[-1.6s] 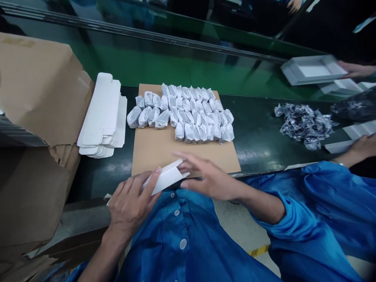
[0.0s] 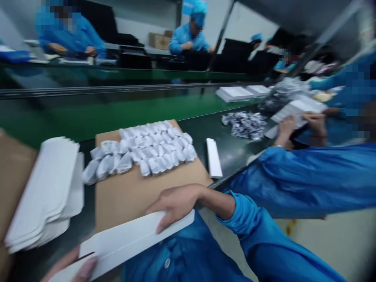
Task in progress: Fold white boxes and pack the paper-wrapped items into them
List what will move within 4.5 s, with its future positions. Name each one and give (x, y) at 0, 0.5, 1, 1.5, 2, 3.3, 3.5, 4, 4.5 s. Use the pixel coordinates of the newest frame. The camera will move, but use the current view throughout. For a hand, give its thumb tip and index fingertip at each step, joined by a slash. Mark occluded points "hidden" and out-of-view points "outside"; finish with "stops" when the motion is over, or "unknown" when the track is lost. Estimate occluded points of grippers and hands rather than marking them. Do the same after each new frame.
white cardboard box: (126, 241) (160, 216) (152, 214) (125, 223) (141, 237) (140, 242) (141, 242) (111, 222) (119, 224)
paper-wrapped item: (145, 168) (145, 168) (145, 168) (145, 168) (145, 168) (145, 168) (145, 168) (143, 164) (137, 192)
right hand: (155, 238)/(146, 223) (155, 228)/(141, 215) (161, 221)/(150, 203) (150, 234)/(143, 207) (149, 186)/(149, 193) (147, 228)/(136, 224) (146, 235)/(133, 229) (141, 174)/(144, 178) (139, 192)/(139, 186)

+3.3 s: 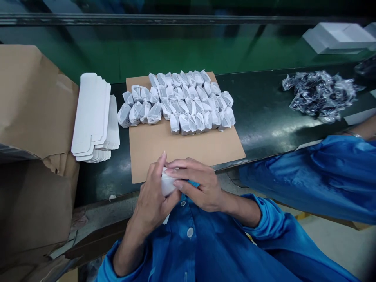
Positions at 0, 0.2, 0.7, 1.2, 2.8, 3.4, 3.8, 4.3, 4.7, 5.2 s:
white cardboard box: (167, 190) (168, 190) (141, 166) (147, 169) hidden (258, 121) stops
white cardboard box: hidden hidden hidden hidden (94, 113) (92, 109) (148, 169) (179, 176) (181, 175) (155, 175)
paper-wrapped item: (175, 124) (175, 124) (170, 119) (162, 146) hidden hidden hidden hidden hidden hidden
left hand: (180, 183)/(167, 152) (178, 184)/(167, 155) (114, 159)/(106, 152) (154, 179)/(153, 158) (94, 128)/(96, 123) (98, 126)/(99, 126) (137, 191)/(121, 178) (145, 183)/(147, 174) (138, 177)/(144, 173) (165, 167)/(142, 149)
right hand: (175, 181)/(165, 175) (173, 186)/(161, 178) (168, 129)/(170, 134) (164, 146)/(165, 141) unknown

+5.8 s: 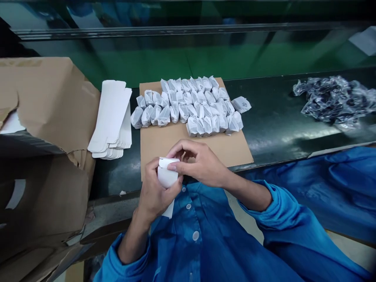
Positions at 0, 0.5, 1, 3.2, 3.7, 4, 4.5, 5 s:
white cardboard box: (168, 180) (167, 186) (160, 166) (274, 130) stops
white cardboard box: hidden hidden hidden (109, 112) (173, 173) (182, 174) (191, 171) (167, 177)
left hand: (179, 174)/(165, 158) (177, 177)/(161, 149) (135, 152)/(135, 145) (99, 118)/(100, 119) (158, 188)/(150, 168) (155, 171)/(158, 164) (162, 171)/(163, 165) (179, 168)/(161, 151)
right hand: (165, 166)/(167, 160) (172, 175)/(161, 168) (244, 106)/(238, 90) (281, 95)/(282, 94) (180, 173)/(181, 171) (187, 187)/(179, 158) (199, 170)/(191, 158) (179, 192)/(173, 161)

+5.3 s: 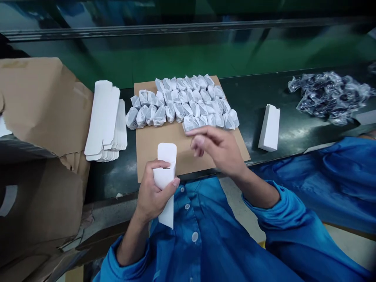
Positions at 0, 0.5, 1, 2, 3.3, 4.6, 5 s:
white cardboard box: (166, 185) (171, 182) (174, 192) (156, 163) (149, 185) (154, 186) (154, 184)
paper-wrapped item: (196, 123) (196, 123) (196, 123) (191, 123) (182, 151) (184, 174) (183, 168)
left hand: (178, 179)/(168, 166) (184, 177)/(148, 151) (182, 188)/(166, 156) (162, 174)/(161, 152) (146, 189)/(143, 174) (153, 190)/(150, 176) (158, 187)/(155, 174)
right hand: (185, 145)/(178, 147) (171, 166)/(167, 164) (180, 186)/(166, 178) (177, 127)/(177, 132) (184, 151)/(179, 142) (189, 179)/(183, 168) (186, 166)/(175, 145)

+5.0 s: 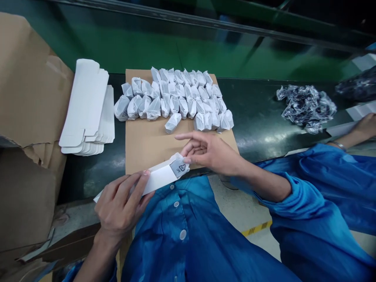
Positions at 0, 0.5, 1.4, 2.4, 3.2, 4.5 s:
white cardboard box: (147, 182) (152, 175) (140, 176) (220, 144) (263, 131) hidden
white cardboard box: hidden hidden hidden hidden (146, 126) (183, 172)
flat white box blank: hidden hidden hidden hidden (165, 111) (103, 115)
paper-wrapped item: (179, 166) (182, 157) hidden hidden hidden hidden
left hand: (149, 185)/(148, 171) (160, 178)/(179, 166) (158, 171)/(176, 161) (152, 142)/(138, 113) (150, 162)/(150, 148) (148, 177)/(154, 165)
right hand: (183, 164)/(172, 141) (182, 151)/(179, 150) (175, 158)/(168, 133) (241, 131)/(241, 110) (138, 129)/(134, 123) (183, 188)/(177, 157)

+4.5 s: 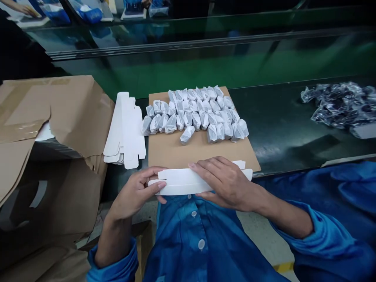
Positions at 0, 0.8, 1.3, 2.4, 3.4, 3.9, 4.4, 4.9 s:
white cardboard box: (197, 180) (200, 147) (177, 186) (178, 181) (165, 180) (149, 185) (147, 187) (159, 192)
paper-wrapped item: (187, 135) (187, 135) (187, 135) (187, 135) (185, 137) (187, 156) (181, 174) (184, 182)
left hand: (166, 183)/(171, 173) (169, 191)/(151, 152) (192, 184)/(174, 160) (188, 179)/(167, 151) (166, 184)/(168, 168) (150, 190)/(144, 171) (154, 186)/(151, 168) (161, 189)/(159, 174)
right hand: (197, 196)/(190, 166) (202, 164)/(203, 142) (181, 185)/(176, 168) (179, 179)/(171, 173) (190, 134)/(186, 137) (188, 162)/(188, 150) (189, 181)/(183, 168) (197, 184)/(186, 174)

